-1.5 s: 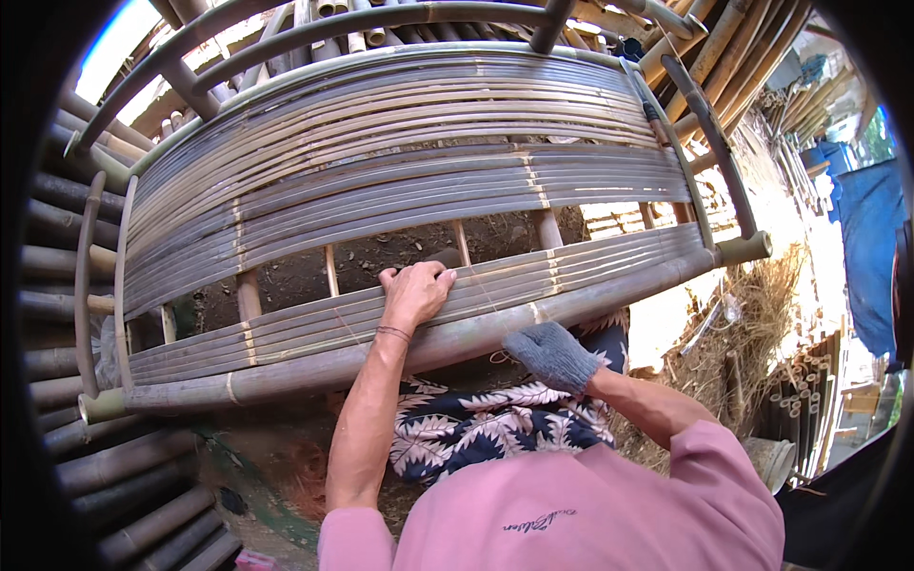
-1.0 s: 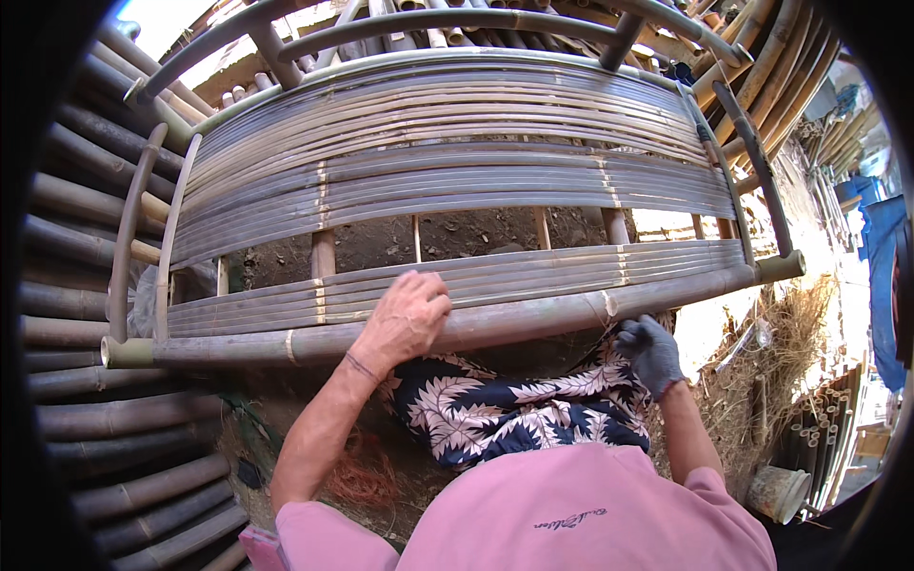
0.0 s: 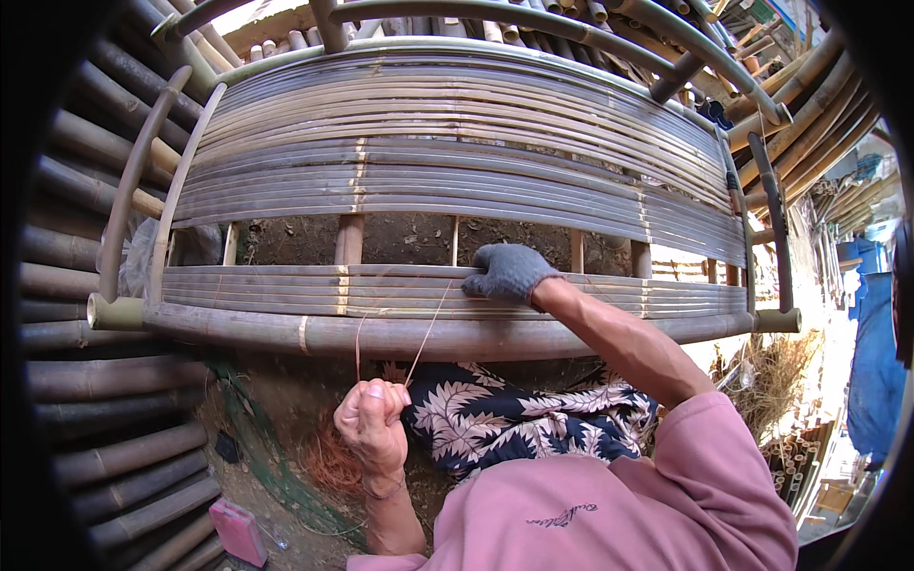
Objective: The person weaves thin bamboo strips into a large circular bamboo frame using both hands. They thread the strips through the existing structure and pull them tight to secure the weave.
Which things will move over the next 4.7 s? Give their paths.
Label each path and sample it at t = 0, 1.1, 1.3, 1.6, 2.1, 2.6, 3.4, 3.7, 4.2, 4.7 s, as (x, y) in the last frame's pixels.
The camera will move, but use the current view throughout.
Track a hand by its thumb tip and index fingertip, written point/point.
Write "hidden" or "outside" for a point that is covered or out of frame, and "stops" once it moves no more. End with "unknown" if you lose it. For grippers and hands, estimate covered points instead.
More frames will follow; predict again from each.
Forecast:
thin orange binding strip: (424, 343) (456, 253) (458, 264) (453, 243) (478, 326) (437, 336) (423, 364) (427, 375) (495, 386) (446, 383)
left hand: (370, 382)/(377, 415) (418, 246)/(418, 239) (439, 261)/(436, 255) (424, 249)/(422, 252) (481, 317)/(489, 259) (419, 396)/(411, 408) (377, 396)/(379, 427) (373, 398)/(375, 430) (362, 418)/(376, 431) (343, 507)/(323, 514)
right hand: (470, 285)/(478, 265) (556, 244)/(562, 246) (488, 261)/(491, 259) (473, 241)/(467, 239) (531, 347)/(508, 326) (478, 269)/(486, 269) (428, 336)/(432, 319) (429, 364)/(449, 350) (545, 396)/(542, 390) (557, 334)/(561, 310)

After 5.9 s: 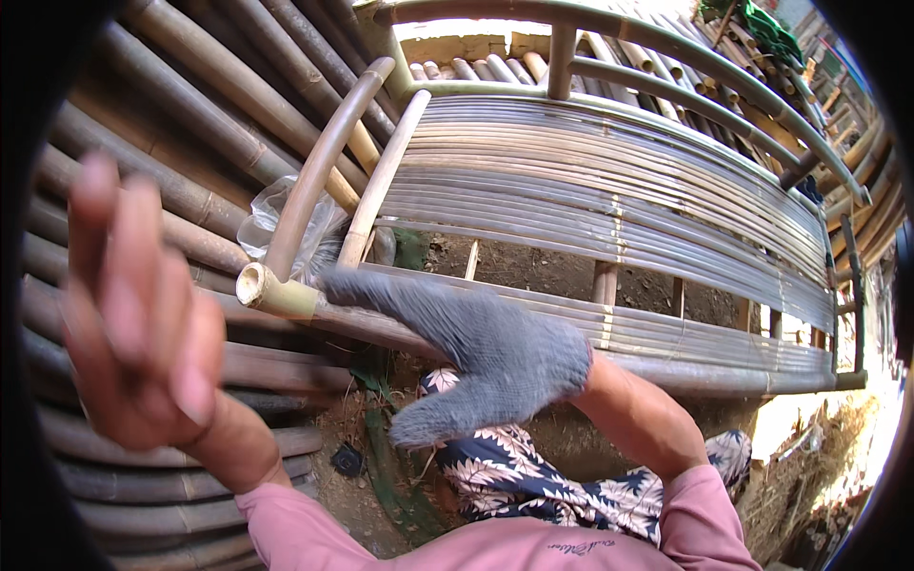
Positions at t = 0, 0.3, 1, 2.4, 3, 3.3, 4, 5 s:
thin orange binding strip: (271, 307) (364, 248) (485, 277) (448, 354) (406, 364) (410, 381) hidden hidden
long gray bamboo slat: (678, 274) (678, 274) (678, 274) (678, 274) (678, 274) (678, 274) (732, 304) (688, 316)
right hand: (401, 410)/(349, 271) (399, 294)/(378, 236) (515, 284)/(518, 286) (524, 286)/(531, 277) (437, 341)/(436, 311) (432, 360)/(455, 352) (666, 287)/(668, 288) (564, 306)/(575, 242)

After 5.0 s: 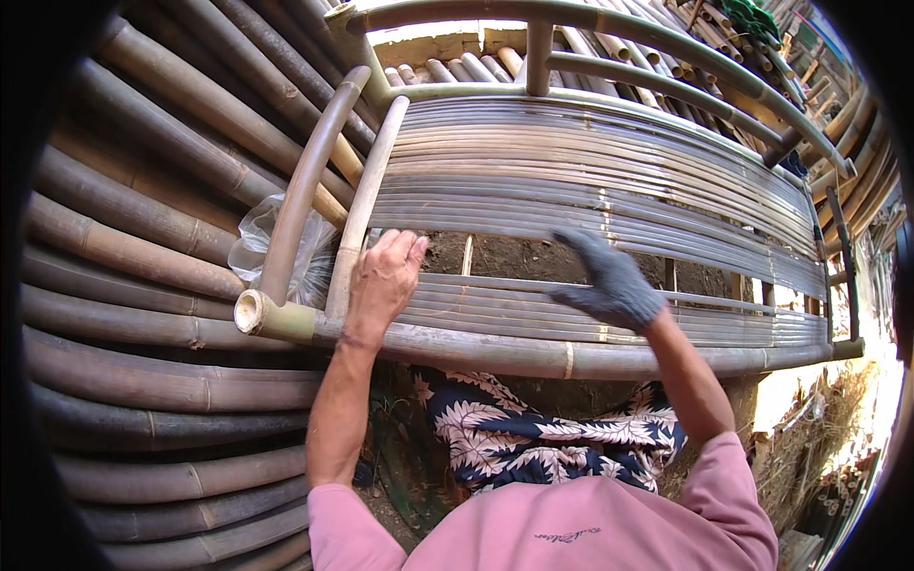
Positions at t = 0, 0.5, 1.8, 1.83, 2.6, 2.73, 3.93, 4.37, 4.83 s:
thin orange binding strip: hidden hidden hidden hidden hidden hidden hidden (673, 319) (695, 343)
thin orange binding strip: hidden (502, 244) (464, 276) (465, 272) (450, 303) (446, 324) (409, 368) (462, 298) (462, 298)
left hand: (422, 241)/(409, 250) (416, 228)/(424, 237) (441, 272)/(443, 270) (440, 267)/(439, 266) (460, 339)/(440, 298) (428, 367)/(413, 364) (359, 377)/(362, 408) (392, 447)/(360, 430) (650, 311)/(629, 302)
right hand: (546, 298)/(552, 236) (572, 251)/(578, 256) (481, 277)/(482, 279) (487, 276)/(487, 279) (579, 301)/(559, 302) (523, 254)/(528, 261) (434, 353)/(441, 335) (673, 340)/(683, 349) (699, 371)/(691, 379)

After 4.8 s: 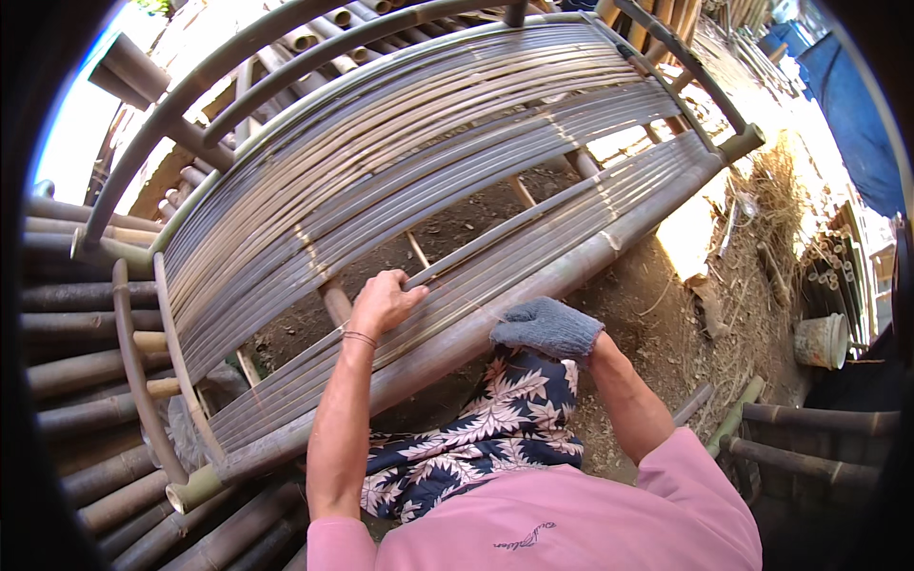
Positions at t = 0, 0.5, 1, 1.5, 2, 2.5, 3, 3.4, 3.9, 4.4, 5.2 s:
thin orange binding strip: (471, 311) (467, 252) (487, 225) (436, 319) (477, 314) (470, 236) (433, 274) (413, 262) (435, 269) (417, 267) (483, 301)
left hand: (426, 291)/(406, 293) (426, 299)/(414, 299) (430, 295)/(416, 294) (436, 296)/(423, 299) (452, 303)/(449, 260) (393, 277)/(400, 276) (427, 281)/(422, 287) (414, 275)/(410, 276) (423, 274)/(426, 271) (415, 274)/(412, 277) (424, 281)/(423, 299)
right hand: (502, 333)/(509, 338) (496, 248)/(496, 275) (492, 216)/(486, 249) (426, 352)/(439, 356) (501, 334)/(513, 339) (556, 187)/(559, 195) (448, 272)/(455, 273) (453, 260)/(456, 255) (453, 268)/(461, 267) (427, 273)/(426, 260) (579, 323)/(588, 302)

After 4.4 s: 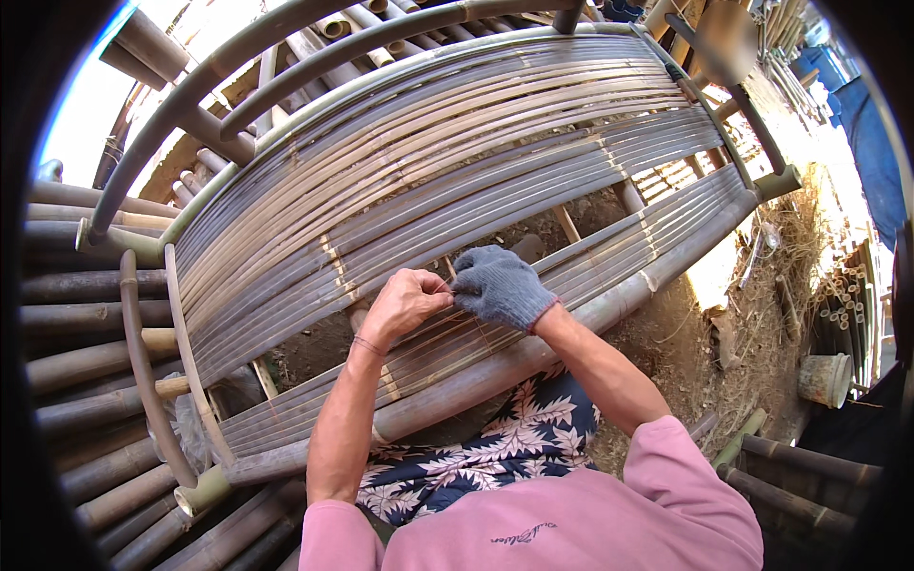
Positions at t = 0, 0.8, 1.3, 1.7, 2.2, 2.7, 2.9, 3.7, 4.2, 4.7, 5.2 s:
thin orange binding strip: (451, 293) (517, 332) (493, 323) (515, 283) (494, 281) (489, 334) (468, 352) hidden hidden hidden hidden
thin orange binding strip: hidden hidden hidden hidden hidden hidden hidden (587, 324) (651, 288) (544, 244) (542, 259)
left hand: (449, 299)/(444, 300) (455, 304)/(452, 321) (459, 307)/(457, 314) (458, 299)/(459, 306) (461, 303)/(460, 315) (452, 297)/(451, 305) (457, 300)/(456, 306) (586, 271)/(597, 259) (632, 278)/(632, 275) (536, 247)/(533, 241) (535, 239)/(534, 243)
right hand: (461, 299)/(460, 284) (608, 360)/(618, 338) (514, 352)/(524, 346) (585, 221)/(566, 238) (570, 267)/(547, 282) (509, 358)/(519, 363) (472, 374)/(482, 372) (579, 389)/(569, 405) (663, 306)/(659, 291) (563, 231)/(563, 232) (582, 223)/(579, 219)

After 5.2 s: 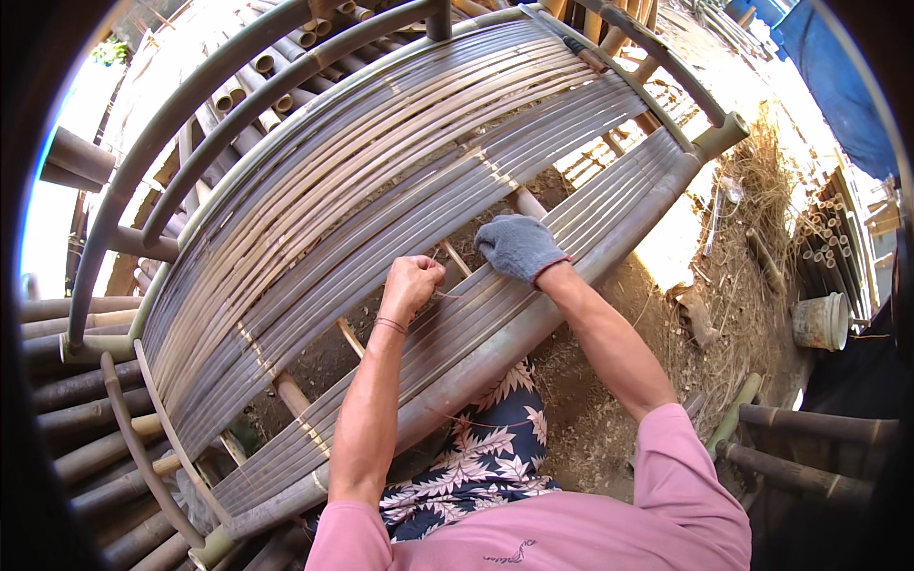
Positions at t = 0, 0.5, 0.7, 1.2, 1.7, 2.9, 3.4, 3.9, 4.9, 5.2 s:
thin orange binding strip: (451, 294) (451, 273) (453, 273) (452, 281) (574, 311) (507, 302) (531, 280) (525, 273) stops
left hand: (442, 274)/(443, 277) (432, 287)/(432, 276) (447, 280)/(447, 273) (452, 279)/(454, 286) (548, 322)/(543, 309) (461, 287)/(458, 299) (464, 282)/(456, 278) (363, 346)/(367, 354) (380, 355)/(383, 358) (372, 358)/(376, 362)
right hand: (486, 247)/(485, 241) (473, 266)/(469, 265) (473, 267)/(468, 267) (460, 278)/(451, 267) (639, 287)/(612, 305) (517, 325)/(535, 333) (555, 309)/(562, 317) (470, 380)/(491, 345) (413, 407)/(443, 405) (429, 405)/(454, 410)

